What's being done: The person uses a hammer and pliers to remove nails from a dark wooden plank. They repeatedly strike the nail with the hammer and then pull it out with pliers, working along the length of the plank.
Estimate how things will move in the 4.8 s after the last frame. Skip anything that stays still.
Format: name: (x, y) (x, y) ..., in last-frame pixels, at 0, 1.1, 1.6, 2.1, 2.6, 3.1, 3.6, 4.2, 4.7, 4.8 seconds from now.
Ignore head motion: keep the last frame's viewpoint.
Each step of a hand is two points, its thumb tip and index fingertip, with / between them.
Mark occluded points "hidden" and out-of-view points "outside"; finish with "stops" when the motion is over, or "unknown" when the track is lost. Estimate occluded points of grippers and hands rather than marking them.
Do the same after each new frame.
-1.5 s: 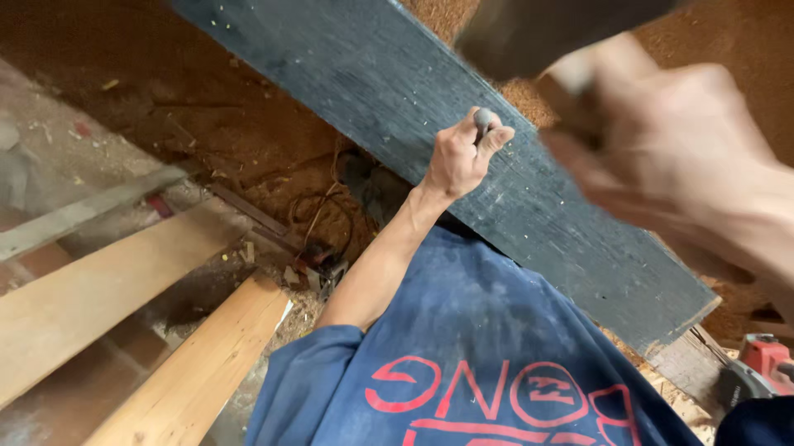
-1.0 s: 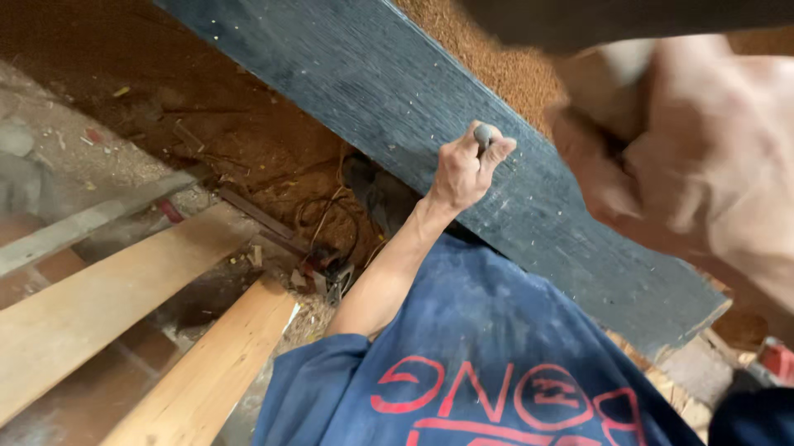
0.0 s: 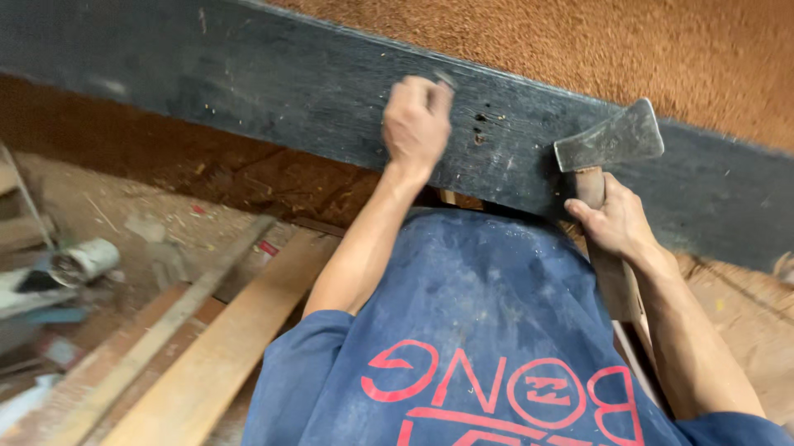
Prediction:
hatchet with wooden handle: (593, 192) (702, 254) (729, 231) (643, 221) (650, 170) (665, 29) (634, 17) stops
steel chisel rod: (437, 97) (547, 166) (545, 152) (543, 159) (487, 139) (395, 107) (377, 92) (367, 83) stops
long steel pincer pliers: hidden hidden hidden hidden outside outside outside outside (610, 145) (607, 161)
left hand: (453, 82)/(434, 90) (589, 152)/(576, 168) (593, 132)/(575, 145) (578, 148)/(573, 160) (532, 141)/(527, 122) (448, 75)/(434, 72) (457, 80)/(432, 59) (460, 67)/(433, 40) (573, 124)/(568, 89) (576, 107)/(572, 112)
right hand: (571, 204)/(588, 190) (661, 250)/(685, 249) (642, 209)/(686, 193) (608, 229)/(637, 209) (617, 178)/(641, 167) (550, 5)/outside outside (550, 30)/(555, 37) (615, 201)/(612, 198) (628, 194)/(604, 194)

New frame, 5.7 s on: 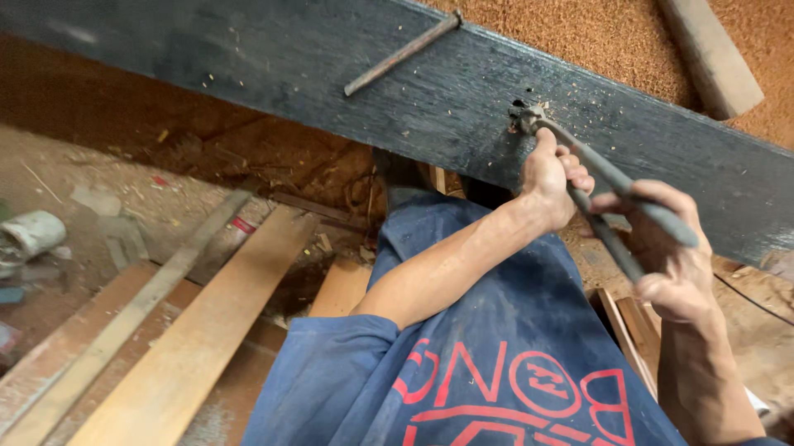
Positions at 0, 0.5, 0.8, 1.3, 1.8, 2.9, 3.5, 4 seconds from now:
long steel pincer pliers: (593, 183) (608, 127) (607, 123) (602, 114) (585, 139) (524, 148) (524, 162) (536, 150)
left hand: (539, 125)/(561, 153) (518, 125)/(512, 108) (509, 108)/(506, 105) (503, 109)/(500, 105) (529, 118)/(530, 97) (539, 87)/(545, 66) (561, 92)/(560, 65) (571, 100)/(560, 71)
right hand: (631, 278)/(635, 187) (661, 190)/(671, 98) (647, 223)/(664, 72) (658, 192)/(662, 69) (640, 215)/(620, 85) (562, 163)/(534, 95) (556, 185)/(579, 67) (584, 131)/(592, 79)

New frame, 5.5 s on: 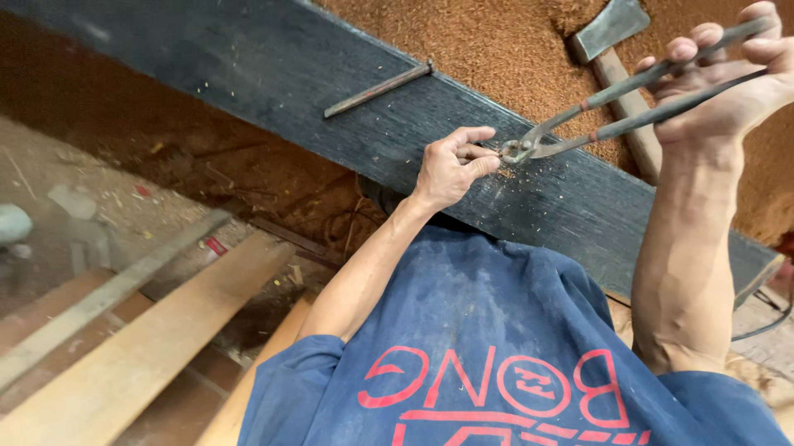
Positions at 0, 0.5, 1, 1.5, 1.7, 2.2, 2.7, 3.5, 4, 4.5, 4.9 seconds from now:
hatchet with wooden handle: (617, 81) (617, 81) (614, 102) (597, 138) (550, 255) (512, 278) (591, 328) (698, 367) (653, 342) (670, 327) (694, 367)
steel chisel rod: (378, 90) (378, 90) (404, 106) (407, 87) (414, 94) (474, 162) (585, 256) (563, 243) (652, 304) (741, 377) (754, 372)
long steel pincer pliers: (627, 105) (611, 66) (551, 75) (551, 75) (551, 75) (551, 75) (551, 75) (551, 75) (551, 75) hidden hidden
left hand: (496, 162)/(491, 131) (464, 105)/(459, 90) (432, 98)/(422, 61) (387, 95)/(396, 75) (398, 103)/(409, 90) (465, 166)/(452, 161) (547, 242)/(540, 221) (534, 238)/(524, 227) (637, 307)/(624, 291) (708, 371)/(702, 364) (721, 342)/(707, 341)
right hand: (759, 45)/(745, 21) (707, 56)/(711, 20) (619, 130)/(645, 105) (582, 205)/(599, 201) (509, 280)/(545, 277) (493, 282)/(498, 276) (577, 346)/(586, 323) (674, 373)/(689, 369) (639, 356)/(664, 338) (659, 352)/(660, 336) (676, 390)/(686, 371)

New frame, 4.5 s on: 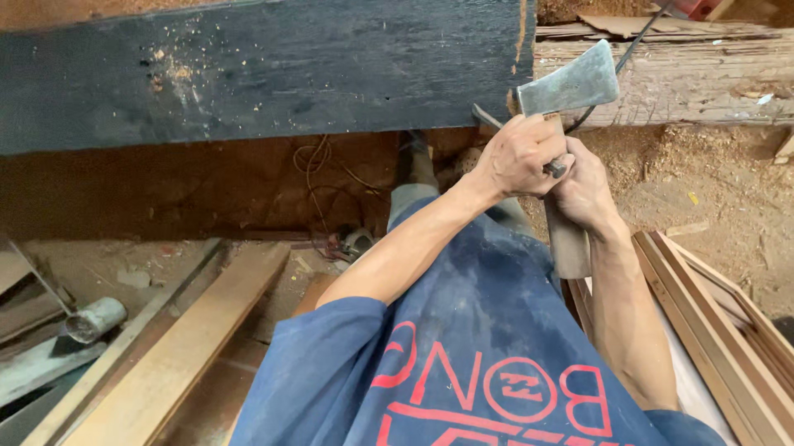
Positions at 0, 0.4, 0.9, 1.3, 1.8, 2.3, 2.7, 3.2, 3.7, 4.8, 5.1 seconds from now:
hatchet with wooden handle: (558, 130) (595, 168) (786, 216) (750, 237) (717, 195) (629, 192) (559, 100) (437, 90) (413, 97) (342, 102) (466, 101)
steel chisel rod: (517, 140) (523, 115) (529, 101) (531, 93) (529, 96) (478, 49) (447, 67) (442, 70) (439, 93) (455, 77) (417, 75)
left hand: (570, 157)/(556, 153) (574, 112)/(554, 121) (561, 92)/(559, 95) (570, 78)/(563, 86) (568, 87)/(562, 87) (492, 55)/(495, 45) (460, 44)/(456, 36) (462, 64)/(459, 52) (470, 70)/(465, 55) (473, 70)/(467, 75) (457, 80)/(456, 62)
right hand: (549, 167)/(548, 147) (570, 201)/(584, 173) (718, 178)/(740, 163) (735, 175)/(791, 134) (646, 169)/(664, 157) (599, 186)/(620, 171) (552, 132)/(585, 75) (474, 123)/(460, 29) (461, 105)/(470, 64) (381, 105)/(384, 66) (518, 126)/(532, 90)

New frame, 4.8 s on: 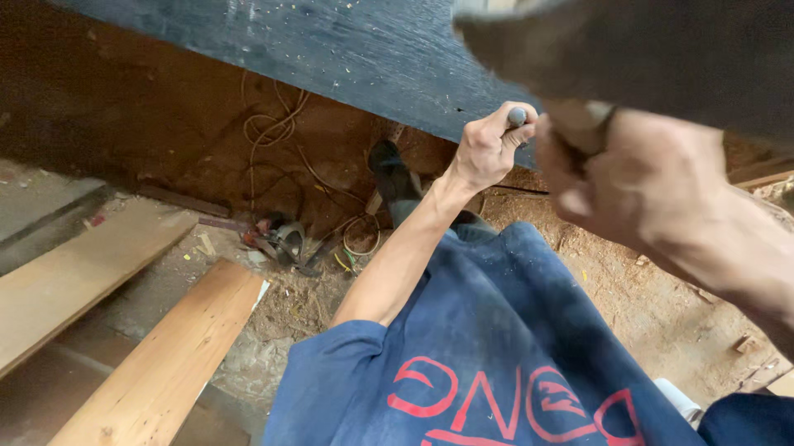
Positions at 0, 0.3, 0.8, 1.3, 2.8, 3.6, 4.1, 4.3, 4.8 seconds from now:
hatchet with wooden handle: (583, 118) (568, 152) (543, 107) (464, 95) (480, 93) stops
steel chisel rod: (512, 124) (480, 109) (427, 83) (529, 46) (618, 125) (476, 248) (574, 182) (575, 171) (575, 170)
red electric planer: (658, 125) (658, 125) (658, 125) (658, 125) outside (739, 228) outside outside outside
left hand: (531, 125)/(523, 127) (510, 128)/(518, 113) (435, 66)/(438, 74) (552, 66)/(529, 63) (639, 130)/(624, 115) (498, 256)/(478, 264) (589, 200)/(566, 201) (592, 186)/(569, 188) (598, 177)/(571, 166)
right hand: (547, 129)/(557, 97) (575, 186)/(591, 162) (512, 132)/(529, 113) (450, 142)/(457, 142) outside (756, 268)/(766, 246) outside outside outside

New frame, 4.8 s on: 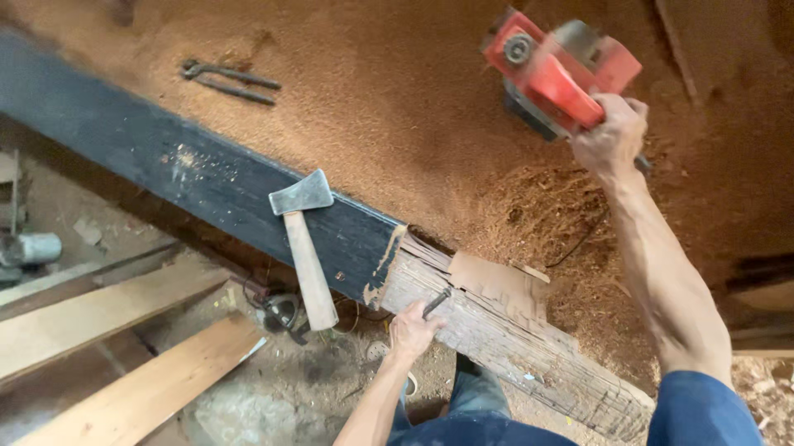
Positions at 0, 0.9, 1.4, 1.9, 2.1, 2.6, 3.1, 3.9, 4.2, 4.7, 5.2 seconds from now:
hatchet with wooden handle: (303, 242) (303, 242) (302, 238) (396, 349) (419, 367) (430, 390) (421, 401) outside (345, 432) (411, 411) (372, 302)
steel chisel rod: (431, 307) (379, 306) (276, 299) (362, 280) (365, 285) (373, 333) (388, 316) (387, 300) (394, 301) (407, 311) (318, 296)
red electric planer: (561, 77) (463, 107) stops
left hand: (449, 317)/(431, 302) (394, 304)/(389, 306) (303, 292)/(294, 300) (361, 285)/(357, 270) (361, 290)/(367, 286) (386, 347)/(379, 338) (412, 335)/(400, 324) (407, 311)/(406, 309) (409, 306)/(404, 306) (419, 309)/(422, 307) (337, 303)/(346, 296)
right hand: (574, 105)/(577, 89) (449, 279)/(451, 276) (308, 283)/(335, 263) (383, 369)/(415, 341) (415, 368)/(433, 359) (432, 390)/(455, 376) (433, 395)/(448, 392) (443, 440)/(444, 436) (388, 393)/(407, 393) (419, 402)/(441, 403) (369, 302)/(390, 280)

